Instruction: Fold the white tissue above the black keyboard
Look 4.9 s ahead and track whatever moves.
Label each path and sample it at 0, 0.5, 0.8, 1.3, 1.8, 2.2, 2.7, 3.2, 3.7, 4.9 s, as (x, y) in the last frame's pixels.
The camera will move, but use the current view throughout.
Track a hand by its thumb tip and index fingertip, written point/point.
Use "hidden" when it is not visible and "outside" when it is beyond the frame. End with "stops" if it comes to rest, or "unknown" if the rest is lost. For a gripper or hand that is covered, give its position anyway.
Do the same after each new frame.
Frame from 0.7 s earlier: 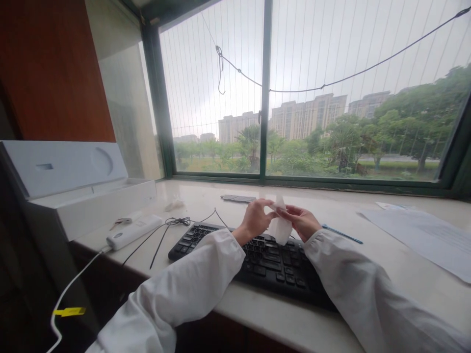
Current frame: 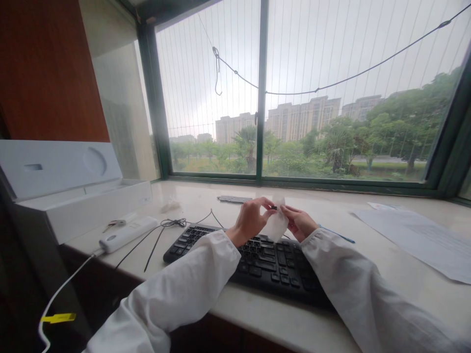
white tissue: (277, 221) (276, 218) (276, 217) (276, 217) (277, 211) (275, 210) (275, 210) (284, 214) (282, 222) (280, 224)
small black keycap: (273, 208) (273, 209) (273, 209) (275, 206) (275, 208) (273, 208) (272, 209) (272, 205) (274, 206) (197, 226)
left hand: (275, 211)/(275, 207) (275, 212)/(274, 210) (275, 214)/(274, 209) (277, 208)/(275, 205) (274, 206)/(278, 210) (274, 207)/(278, 210) (276, 206)/(276, 210) (273, 206)/(275, 203) (275, 209)/(278, 204) (196, 228)/(200, 225)
right hand: (277, 206)/(276, 205) (276, 208)/(276, 204) (274, 209)/(274, 205) (276, 204)/(272, 205) (276, 205)/(272, 205) (274, 206)/(270, 205) (275, 206)/(271, 206) (284, 205)/(286, 206) (281, 210)/(282, 212) (285, 221)/(282, 220)

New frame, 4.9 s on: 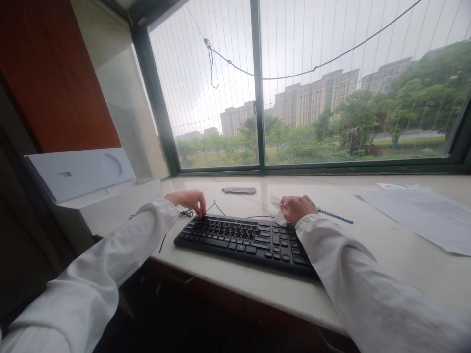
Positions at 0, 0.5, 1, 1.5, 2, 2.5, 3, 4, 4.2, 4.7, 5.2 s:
left hand: (202, 217)/(205, 214) (201, 218)/(206, 215) (201, 215)/(205, 216) (203, 219)/(205, 217) (205, 216)/(206, 216) (214, 189)/(214, 189) (222, 190)/(223, 186) (271, 198)/(270, 194) (270, 200)/(268, 196) (270, 203)/(268, 201) (270, 200)/(270, 196)
right hand: (283, 206)/(281, 206) (283, 206)/(281, 206) (282, 207)/(281, 207) (282, 207)/(280, 207) (282, 207)/(280, 207) (282, 206)/(281, 208) (281, 205)/(279, 207) (277, 190)/(278, 193) (273, 190)/(270, 193) (268, 199)/(268, 196) (271, 196)/(269, 195)

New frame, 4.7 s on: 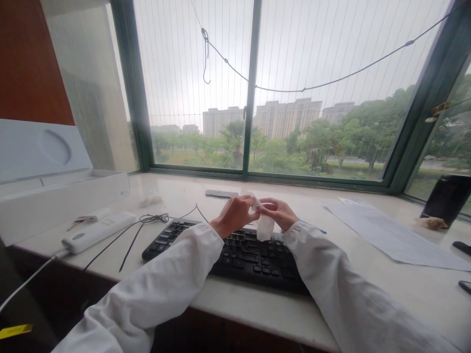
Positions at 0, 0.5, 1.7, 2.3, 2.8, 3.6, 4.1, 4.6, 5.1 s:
white tissue: (263, 221) (261, 218) (263, 220) (261, 219) (254, 219) (254, 221) (262, 205) (252, 214) (256, 225)
left hand: (258, 211)/(256, 209) (260, 209)/(260, 204) (257, 206)/(258, 201) (259, 202)/(257, 199) (260, 202)/(259, 204) (260, 206)/(258, 202) (256, 203)/(258, 198) (259, 205)/(258, 201) (261, 207)/(261, 203)
right hand: (258, 208)/(256, 203) (261, 204)/(257, 203) (260, 202)/(257, 203) (264, 198)/(258, 200) (259, 205)/(257, 203) (259, 205)/(258, 207) (265, 199)/(267, 201) (263, 197)/(257, 205) (261, 204)/(256, 208)

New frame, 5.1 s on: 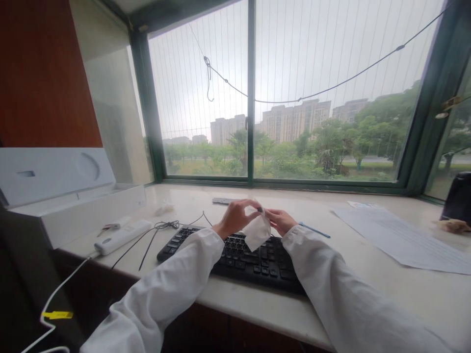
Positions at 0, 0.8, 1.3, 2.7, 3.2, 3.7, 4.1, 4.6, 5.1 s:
small black keycap: (261, 210) (178, 226) (180, 230) (180, 230) (181, 230) (182, 229) (182, 229) hidden hidden
left hand: (261, 212)/(261, 209) (180, 228)/(182, 225) (181, 232)/(184, 228) (185, 233)/(179, 228) (183, 231)/(180, 223) (181, 232)/(180, 225) (183, 235)/(178, 226) (185, 219)/(178, 213) (198, 200)/(195, 199)

